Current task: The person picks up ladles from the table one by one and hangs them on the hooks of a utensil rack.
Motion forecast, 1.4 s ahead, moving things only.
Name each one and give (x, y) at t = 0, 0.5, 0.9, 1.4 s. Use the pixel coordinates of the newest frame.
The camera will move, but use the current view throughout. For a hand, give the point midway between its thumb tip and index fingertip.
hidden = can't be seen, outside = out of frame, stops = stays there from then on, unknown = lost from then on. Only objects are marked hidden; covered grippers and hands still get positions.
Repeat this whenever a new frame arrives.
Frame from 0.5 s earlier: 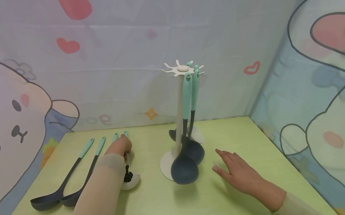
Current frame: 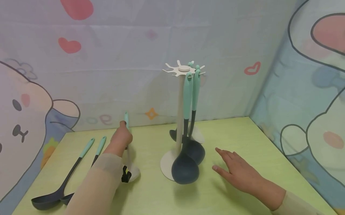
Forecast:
white ladle with mint handle: (129, 149) (126, 128) (130, 117) hidden
left hand: (134, 127) (134, 112) (139, 108) unknown
right hand: (216, 154) (215, 141) (218, 106) unknown

